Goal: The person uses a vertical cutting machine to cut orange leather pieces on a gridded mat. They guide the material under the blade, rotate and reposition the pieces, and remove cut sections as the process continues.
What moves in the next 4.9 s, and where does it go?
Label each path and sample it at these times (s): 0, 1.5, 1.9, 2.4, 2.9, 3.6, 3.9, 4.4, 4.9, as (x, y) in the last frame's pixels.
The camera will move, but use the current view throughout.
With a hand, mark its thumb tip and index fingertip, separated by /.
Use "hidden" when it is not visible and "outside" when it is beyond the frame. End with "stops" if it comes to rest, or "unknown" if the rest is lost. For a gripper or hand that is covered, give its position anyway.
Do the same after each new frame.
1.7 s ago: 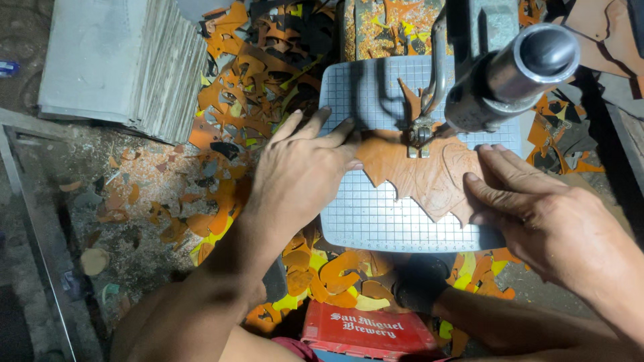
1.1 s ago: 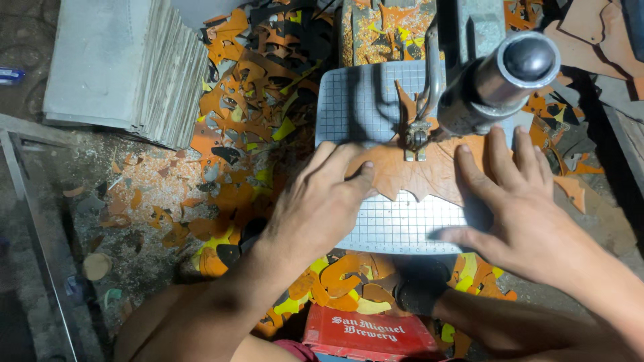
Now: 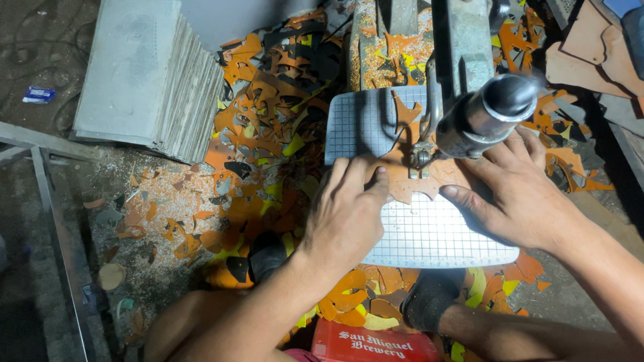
large orange leather piece: (428, 174) (440, 166) (463, 164) (464, 225) (452, 238) (454, 224) (455, 218) (454, 214) (450, 200)
rounded orange leather cutout: hidden (397, 141) (385, 157) hidden hidden hidden hidden hidden hidden
left hand: (369, 198)/(382, 171) (363, 189)/(397, 164) (357, 172)/(376, 153) (350, 302)/(360, 286) (383, 288)/(393, 251) (389, 281)/(392, 239) (388, 281)/(392, 236) (390, 283)/(382, 230) (423, 296)/(389, 224)
right hand: (449, 196)/(454, 159) (449, 178)/(449, 152) (462, 181)/(466, 138) (504, 273)/(481, 194) (491, 285)/(462, 215) (476, 276)/(457, 236) (507, 238)/(523, 196) (439, 282)/(458, 238) (437, 256)/(461, 224)

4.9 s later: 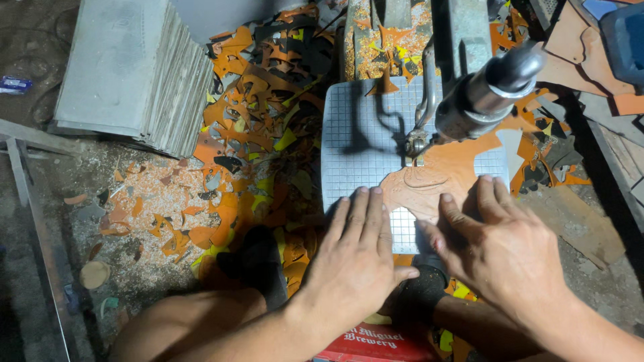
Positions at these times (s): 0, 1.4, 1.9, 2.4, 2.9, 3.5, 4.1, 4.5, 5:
large orange leather piece: (438, 179) (428, 168) (427, 162) (425, 158) (432, 158) (427, 150) stops
left hand: (414, 273)/(380, 205) (420, 247)/(385, 175) (418, 235)/(386, 166) (398, 215)/(390, 170) (395, 212)/(392, 170) (400, 211)/(393, 169) (405, 213)/(395, 173) (415, 219)/(400, 175) (416, 218)/(401, 173)
right hand: (427, 233)/(449, 203) (428, 198)/(442, 159) (430, 188)/(441, 150) (442, 173)/(446, 151) (442, 186)/(455, 146) (452, 171)/(453, 141) (453, 167)/(443, 139) (453, 160)/(440, 134) (457, 161)/(440, 140)

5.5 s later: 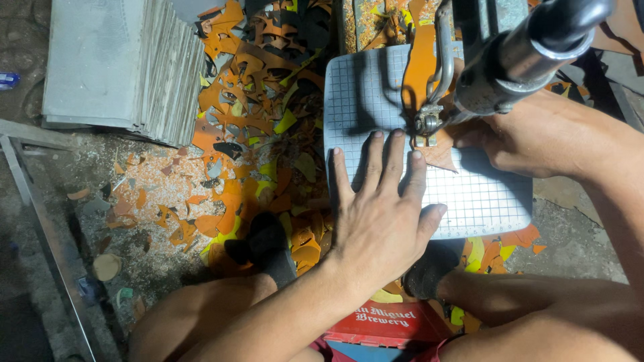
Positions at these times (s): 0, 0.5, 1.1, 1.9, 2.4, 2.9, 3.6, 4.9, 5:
left hand: (441, 208)/(414, 156) (450, 208)/(414, 149) (424, 214)/(408, 153) (427, 18)/(418, 19) (425, 38)/(398, 28) (416, 72)/(411, 11) (406, 74)/(423, 35) (398, 102)/(413, 67) (395, 100)/(419, 66)
right hand: (478, 146)/(457, 125) (464, 138)/(445, 123) (456, 157)/(454, 115) (455, 152)/(454, 120) (462, 142)/(453, 120) (463, 139)/(455, 119) stops

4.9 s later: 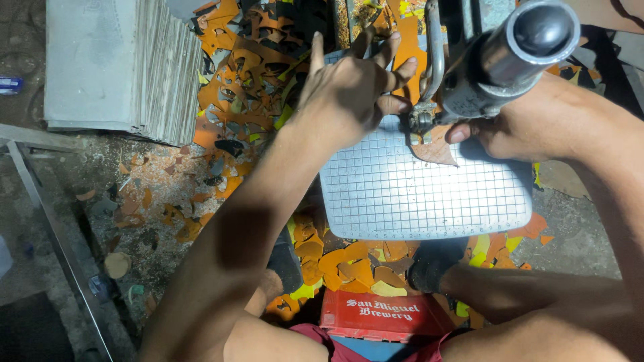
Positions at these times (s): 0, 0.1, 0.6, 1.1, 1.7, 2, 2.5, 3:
large orange leather piece: (437, 139) (436, 139) (434, 142) (434, 141) (437, 156) (449, 150) (447, 144) (441, 154)
left hand: (390, 102)/(406, 65) (386, 100)/(412, 64) (395, 103)/(420, 71) (391, 113)/(420, 67) (423, 200)/(391, 146) (426, 190)/(397, 151) (438, 187)/(405, 163) (411, 190)/(394, 156)
right hand: (465, 139)/(450, 122) (463, 138)/(453, 119) (454, 149)/(446, 126) (457, 145)/(450, 123) (450, 183)/(469, 112) (468, 177)/(456, 109) (459, 171)/(446, 110) (436, 187)/(438, 105)

